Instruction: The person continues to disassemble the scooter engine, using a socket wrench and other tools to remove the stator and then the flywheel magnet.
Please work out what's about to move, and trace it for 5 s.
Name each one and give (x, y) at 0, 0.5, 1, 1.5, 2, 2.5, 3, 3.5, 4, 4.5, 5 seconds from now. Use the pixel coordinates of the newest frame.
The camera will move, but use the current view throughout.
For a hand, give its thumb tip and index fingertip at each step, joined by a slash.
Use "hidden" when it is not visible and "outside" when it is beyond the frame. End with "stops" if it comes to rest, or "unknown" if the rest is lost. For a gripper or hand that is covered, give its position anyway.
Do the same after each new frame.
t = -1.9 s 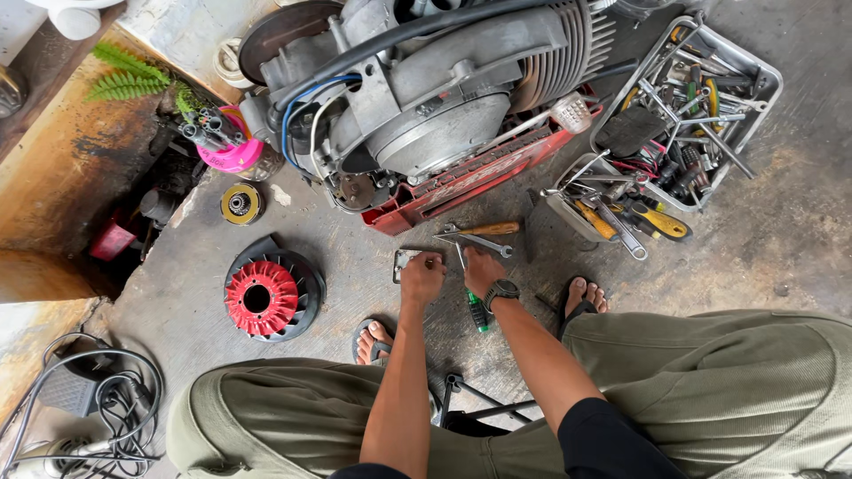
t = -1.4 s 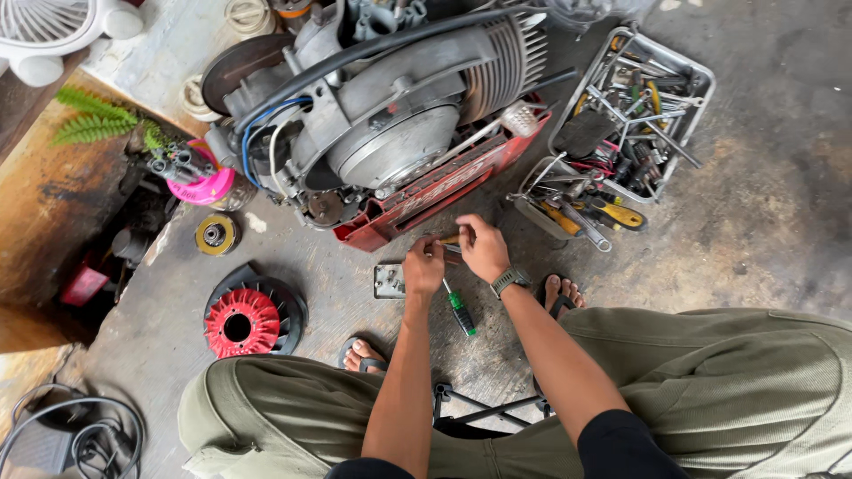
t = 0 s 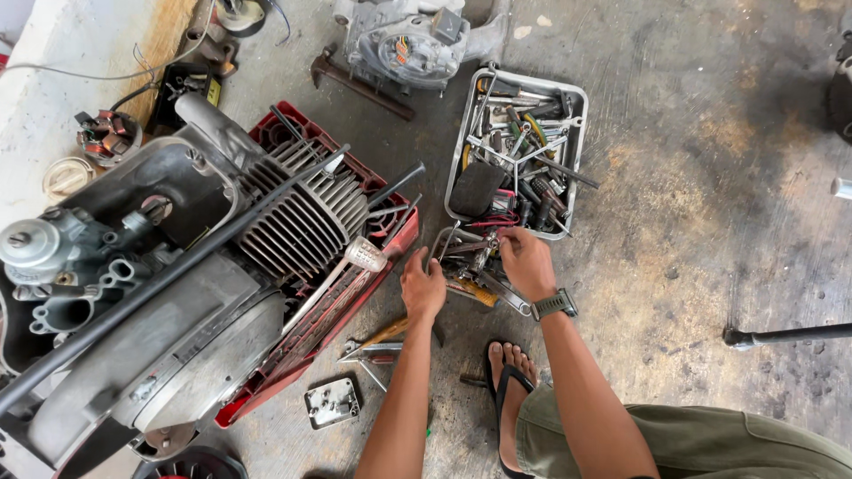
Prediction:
steel flywheel puller: hidden hidden hidden hidden (478, 258) (450, 306) (404, 382) (267, 475) outside outside outside
chrome socket: (500, 249) (518, 239) (527, 251) hidden hidden hidden hidden hidden hidden hidden outside
left hand: (432, 261)/(425, 249) (420, 283)/(419, 268) (433, 281)/(435, 271) (460, 270)/(456, 261) (461, 268)/(447, 261) (441, 271)/(447, 275) (427, 410)/(417, 386) outside outside/(251, 458) outside/(261, 467) outside
right hand: (503, 241)/(498, 237) (527, 235)/(530, 231) (519, 249)/(519, 239) (493, 264)/(480, 254) (495, 257)/(482, 246) (475, 257)/(472, 250) (363, 375)/(375, 357) outside/(258, 451) outside/(296, 473) outside/(306, 463) outside

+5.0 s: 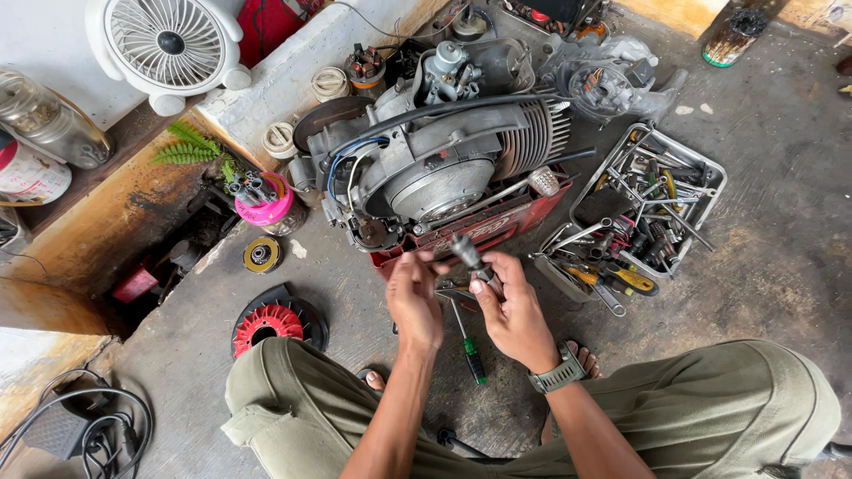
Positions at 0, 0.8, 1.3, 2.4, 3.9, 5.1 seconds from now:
left hand: (403, 259)/(429, 254) (467, 263)/(470, 234) (475, 259)/(472, 238) (463, 259)/(471, 222) (480, 256)/(484, 230) (470, 247)/(466, 231)
right hand: (480, 285)/(483, 260) (481, 286)/(482, 262) (482, 282)/(490, 260) (479, 283)/(491, 255) stops

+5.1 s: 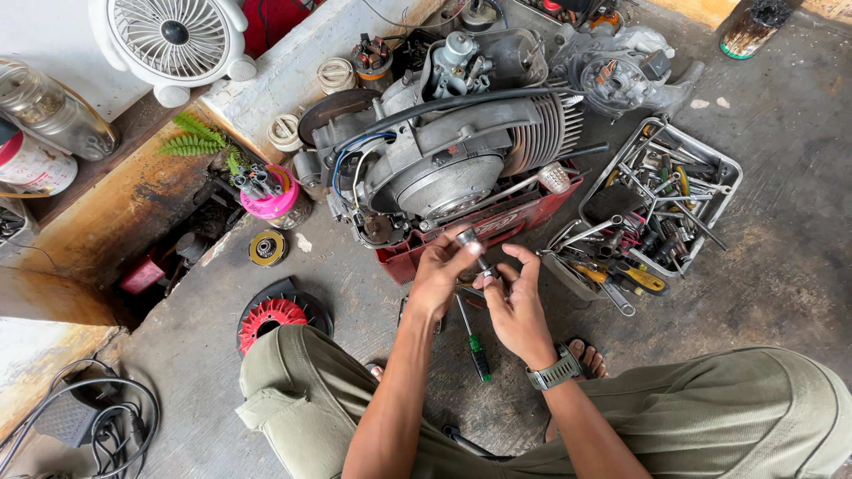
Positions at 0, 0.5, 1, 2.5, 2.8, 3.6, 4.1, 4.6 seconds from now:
steel flywheel puller: (477, 253) (471, 233) stops
left hand: (479, 246)/(474, 229) (472, 224)/(478, 220) (462, 220)/(473, 217) (466, 218)/(477, 216) (470, 217)/(477, 216) (470, 220)/(467, 220) (467, 213)/(477, 213) (472, 221)/(471, 219)
right hand: (491, 280)/(504, 250) (482, 261)/(488, 242) (478, 257)/(481, 242) (480, 257)/(486, 240) (478, 258)/(485, 242) (479, 256)/(486, 236) stops

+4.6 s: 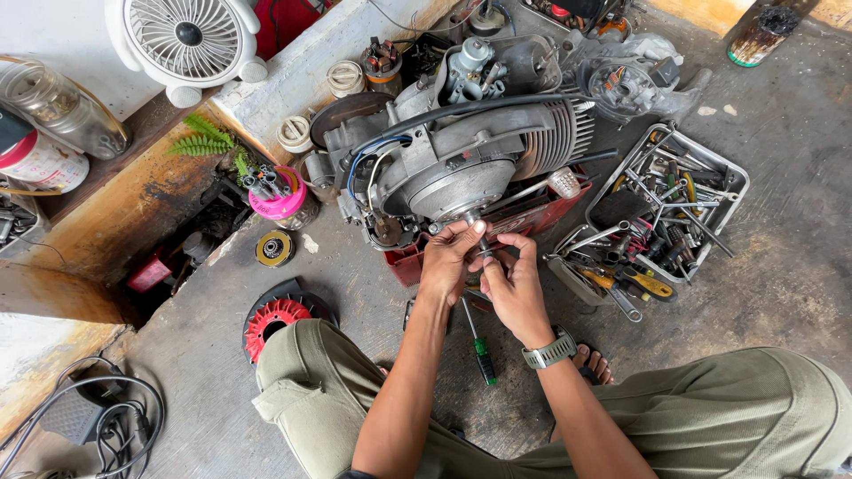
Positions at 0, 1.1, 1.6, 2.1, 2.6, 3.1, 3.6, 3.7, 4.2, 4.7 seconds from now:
left hand: (482, 226)/(481, 224) (489, 221)/(491, 223) (482, 216)/(495, 214) (486, 217)/(493, 220) (493, 219)/(490, 222) (481, 218)/(493, 212) (472, 222)/(482, 223) (474, 222)/(483, 224) (474, 222)/(485, 218) (476, 220)/(492, 211)
right hand: (489, 261)/(498, 240) (486, 265)/(498, 240) (486, 265)/(475, 272) (491, 265)/(477, 273) (491, 263)/(478, 277) (497, 265)/(485, 271) (508, 260)/(496, 258) (502, 259)/(489, 260) (481, 274)/(490, 264) (492, 269)/(477, 269)

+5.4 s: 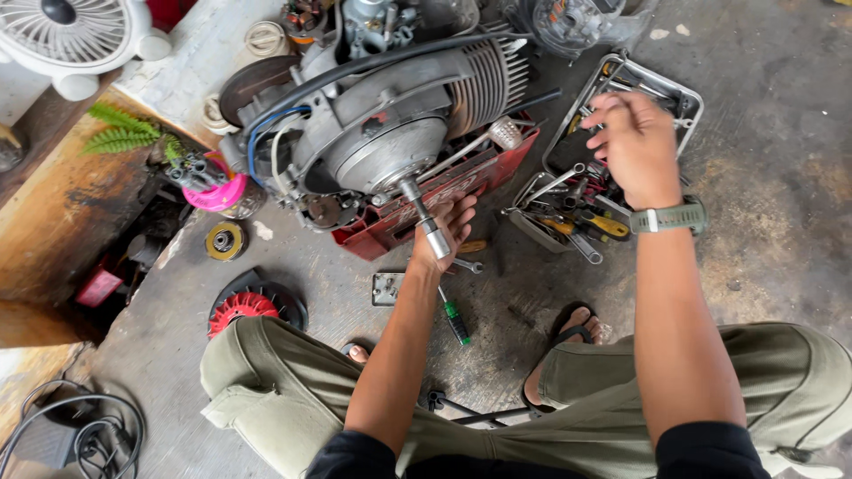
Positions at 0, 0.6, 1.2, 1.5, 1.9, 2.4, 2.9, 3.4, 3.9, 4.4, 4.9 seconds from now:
small metal tool tray: (546, 213) (545, 196) (538, 204) (525, 208) (514, 207) (542, 138) stops
bunch of wrenches and yellow-handled tools: (572, 218) (572, 218) (568, 221) (559, 227) (538, 240) (531, 233) (531, 233) (528, 238) (515, 243) stops
left hand: (451, 201)/(458, 196) (450, 213)/(460, 204) (407, 234)/(409, 236) (404, 255)/(408, 259) (460, 251)/(459, 244) (487, 262)/(484, 255) (494, 267)/(490, 260) (481, 254)/(478, 247) (506, 230)/(483, 243) (522, 243)/(494, 251) (519, 239)/(490, 248)
right hand: (615, 109)/(591, 106) (530, 236)/(540, 225) (532, 236)/(531, 240) (522, 243)/(521, 247) (512, 260)/(508, 254) (562, 199)/(551, 199) (554, 204)/(544, 199) (550, 229)/(567, 223) (520, 252)/(536, 259) (523, 228)/(516, 247) (559, 246)/(564, 254)

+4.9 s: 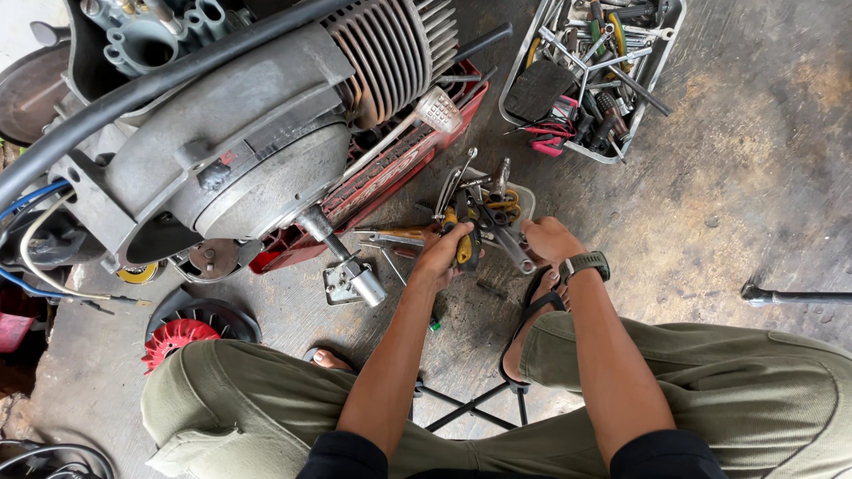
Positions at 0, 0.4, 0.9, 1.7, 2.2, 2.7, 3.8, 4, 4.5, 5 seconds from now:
small metal tool tray: (498, 214) (494, 216) (497, 212) (504, 200) (471, 191) (439, 189) (423, 196) (414, 203) (395, 204) (391, 196)
bunch of wrenches and yellow-handled tools: (473, 229) (465, 220) (457, 218) (447, 213) (452, 218) (452, 223) (462, 231) stops
left hand: (478, 225)/(447, 230) (465, 207)/(453, 214) (451, 208)/(452, 216) (419, 196)/(433, 211) (463, 234)/(412, 222) (475, 237)/(439, 245) (480, 250)/(468, 258) (478, 254)/(464, 260) stops
right hand: (524, 226)/(532, 229) (494, 211)/(484, 226) (492, 205)/(488, 218) (441, 245)/(438, 235) (469, 226)/(460, 250) (471, 224)/(484, 239) (475, 193)/(480, 176) (459, 191)/(445, 179) (461, 207)/(450, 203) (457, 208)/(456, 204)

